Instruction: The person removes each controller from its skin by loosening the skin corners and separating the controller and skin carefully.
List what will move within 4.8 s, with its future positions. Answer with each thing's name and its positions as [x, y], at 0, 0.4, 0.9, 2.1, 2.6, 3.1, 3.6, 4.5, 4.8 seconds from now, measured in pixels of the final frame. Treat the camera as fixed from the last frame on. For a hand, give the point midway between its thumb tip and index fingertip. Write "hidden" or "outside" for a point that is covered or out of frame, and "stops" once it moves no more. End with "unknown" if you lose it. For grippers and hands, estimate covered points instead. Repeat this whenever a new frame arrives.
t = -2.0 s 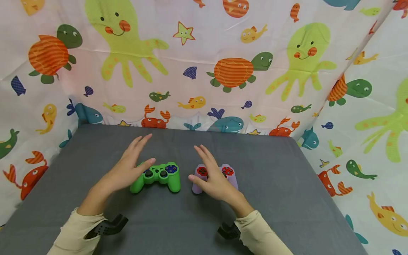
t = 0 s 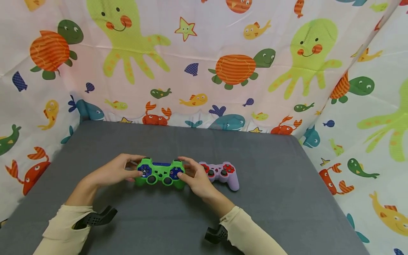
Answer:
blue game controller: [161, 170] [158, 173] [159, 175] [158, 178] stops
green silicone controller skin: [160, 174] [158, 178] [159, 180] [158, 184] stops
left hand: [149, 165] [146, 170] [146, 173] [155, 168] [155, 170] [154, 173] [153, 175] [153, 174] [149, 172]
right hand: [180, 165] [177, 169] [177, 169] [175, 171] [175, 173] [172, 173] stops

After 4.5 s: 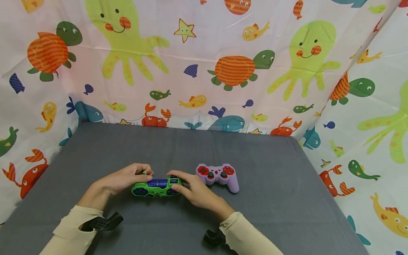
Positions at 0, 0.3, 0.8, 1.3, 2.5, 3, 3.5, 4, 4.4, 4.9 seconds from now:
left hand: [152, 176] [148, 174] [144, 174] [139, 175] [144, 173] [145, 173] [146, 176] [146, 178] stops
right hand: [171, 179] [172, 177] [174, 175] [173, 173] [171, 172] [169, 173] [169, 181] [171, 185] [172, 188] [176, 186]

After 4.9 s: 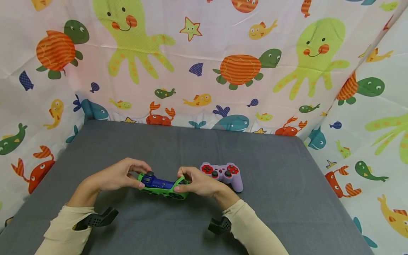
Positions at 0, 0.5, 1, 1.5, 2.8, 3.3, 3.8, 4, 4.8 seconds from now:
blue game controller: [162, 184] [162, 180] [162, 179] [162, 178] [163, 177] [162, 173] [163, 171] [163, 170] [165, 167]
green silicone controller skin: [161, 191] [161, 187] [162, 185] [162, 185] [162, 184] [162, 179] [163, 178] [163, 177] [165, 174]
left hand: [152, 178] [152, 174] [152, 172] [151, 172] [151, 172] [151, 169] [151, 167] [152, 166] [154, 161]
right hand: [180, 185] [181, 185] [182, 182] [183, 181] [183, 181] [184, 175] [184, 174] [185, 172] [188, 173]

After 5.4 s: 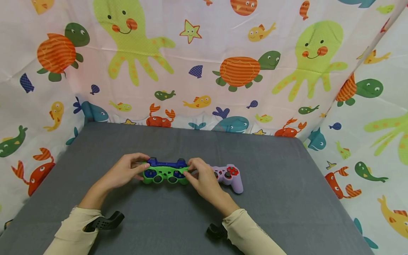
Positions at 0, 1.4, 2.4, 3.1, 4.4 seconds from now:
left hand: [153, 161] [149, 169] [147, 172] [143, 176] [149, 172]
right hand: [188, 172] [181, 173] [179, 175] stops

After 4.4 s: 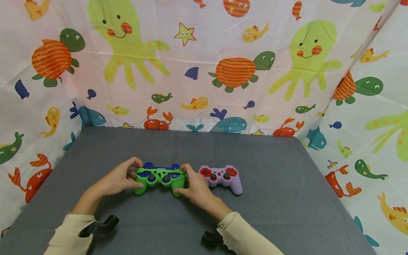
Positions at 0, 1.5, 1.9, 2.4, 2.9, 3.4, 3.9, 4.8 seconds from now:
left hand: [147, 175] [145, 179] [145, 179] [154, 171] [155, 170] [153, 173] [153, 179] [160, 171]

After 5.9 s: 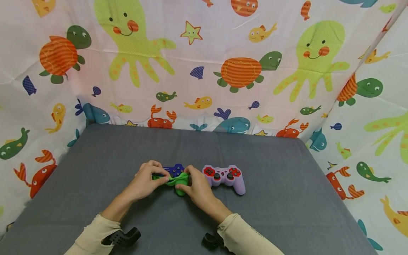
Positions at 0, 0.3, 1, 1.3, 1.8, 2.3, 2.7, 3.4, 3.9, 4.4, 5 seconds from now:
blue game controller: [168, 172] [167, 171] [164, 171] [165, 171] [164, 172] [164, 170] [164, 169] [164, 169] [162, 171] stops
green silicone controller skin: [170, 181] [168, 181] [163, 179] [163, 180] [163, 180] [163, 178] [162, 173] [164, 174] [161, 177] stops
left hand: [172, 176] [170, 174] [155, 170] [152, 178] [150, 182] [150, 179] [148, 172] [149, 177] [145, 181] [143, 180] [142, 179]

